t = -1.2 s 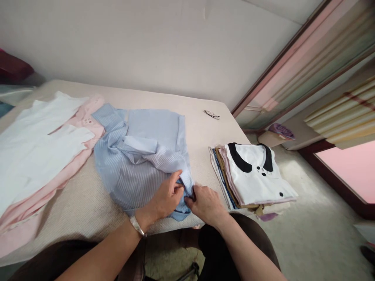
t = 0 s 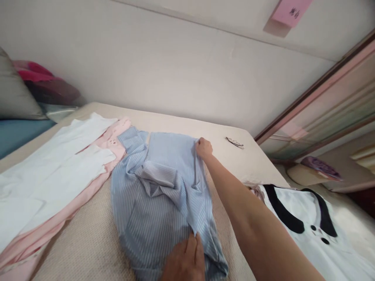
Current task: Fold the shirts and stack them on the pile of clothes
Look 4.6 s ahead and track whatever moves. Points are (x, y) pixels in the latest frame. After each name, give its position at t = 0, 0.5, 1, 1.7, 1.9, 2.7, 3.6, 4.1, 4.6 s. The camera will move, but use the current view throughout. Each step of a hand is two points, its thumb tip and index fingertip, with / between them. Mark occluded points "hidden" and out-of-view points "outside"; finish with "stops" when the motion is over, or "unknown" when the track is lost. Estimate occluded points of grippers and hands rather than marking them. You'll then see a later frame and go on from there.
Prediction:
light blue striped shirt: (164, 195) (163, 197) (161, 195) (162, 197) (164, 198) (171, 201) (170, 196) (166, 194) (168, 192)
left hand: (192, 252)/(203, 233) outside/(213, 247) (222, 273)/(212, 249) (206, 252)/(207, 245) (186, 222)/(200, 212) (163, 179)/(164, 179) (145, 109)/(148, 105) (141, 135)/(140, 135) unknown
right hand: (200, 143)/(200, 143) (187, 155)/(193, 148) (147, 175)/(153, 167) (184, 158)/(183, 152) (213, 226)/(218, 224) (199, 217)/(197, 219) (190, 220)/(194, 213) stops

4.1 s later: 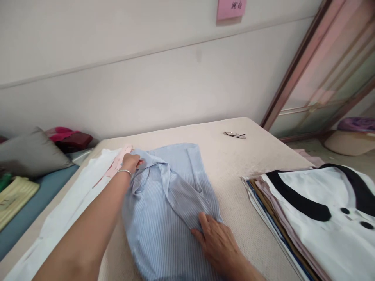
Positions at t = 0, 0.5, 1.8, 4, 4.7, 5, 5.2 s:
light blue striped shirt: (170, 207) (169, 205) (172, 207) (175, 203) (176, 204) (181, 203) (181, 201)
right hand: (196, 229)/(198, 218) (196, 229)/(197, 219) (194, 233)/(199, 216) (203, 232)/(199, 228) (207, 236)/(200, 231) (206, 237)/(199, 231) (207, 239)/(199, 232)

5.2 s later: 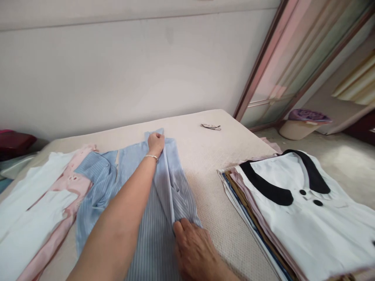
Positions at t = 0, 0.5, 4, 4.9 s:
light blue striped shirt: (155, 207) (158, 211) (127, 232) (130, 246)
left hand: (162, 138)/(163, 141) (171, 148)/(169, 144) outside outside
right hand: (183, 245)/(175, 239) (181, 243)/(175, 242) (88, 158)/(88, 157) unknown

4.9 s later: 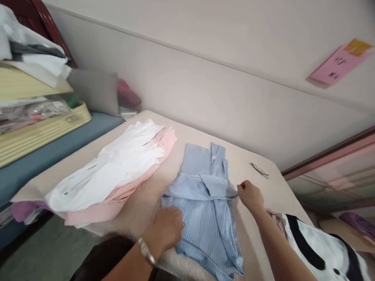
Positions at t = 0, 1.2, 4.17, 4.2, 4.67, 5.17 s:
light blue striped shirt: (204, 203) (206, 200) (211, 205) (210, 204) (210, 195) (210, 195)
left hand: (181, 221)/(177, 219) (179, 231)/(187, 221) (196, 227)/(199, 221) (196, 228)/(199, 221) (192, 236)/(205, 219) (190, 236)/(202, 214)

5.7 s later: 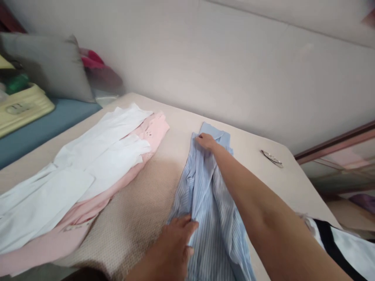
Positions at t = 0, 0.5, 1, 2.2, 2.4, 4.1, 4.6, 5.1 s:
light blue striped shirt: (208, 199) (210, 214) (215, 211) (208, 181) (210, 179) (207, 182) (206, 182) (210, 178)
left hand: (187, 251)/(199, 226) (165, 216)/(170, 219) (170, 229)/(160, 231) (215, 160)/(209, 148) (216, 161)/(209, 148) (200, 135)/(209, 141) (206, 144)/(206, 144) unknown
right hand: (195, 139)/(196, 140) (224, 245)/(217, 234) (240, 225)/(234, 224) (237, 200)/(234, 198) (229, 144)/(226, 143) (209, 159)/(211, 161) (223, 134)/(226, 134) (238, 154)/(234, 155)

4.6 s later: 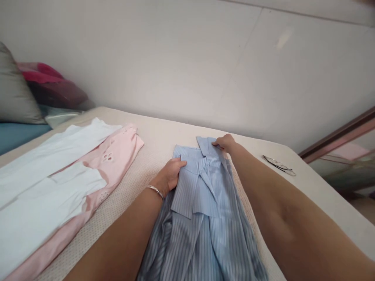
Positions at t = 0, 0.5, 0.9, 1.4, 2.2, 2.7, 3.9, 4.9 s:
light blue striped shirt: (200, 215) (202, 218) (199, 217) (199, 219) (202, 226) (198, 233) outside outside
right hand: (214, 141)/(217, 141) (237, 172)/(233, 173) (228, 162)/(231, 169) (233, 161)/(232, 166) (208, 168)/(209, 155) (206, 177)/(209, 163) outside outside

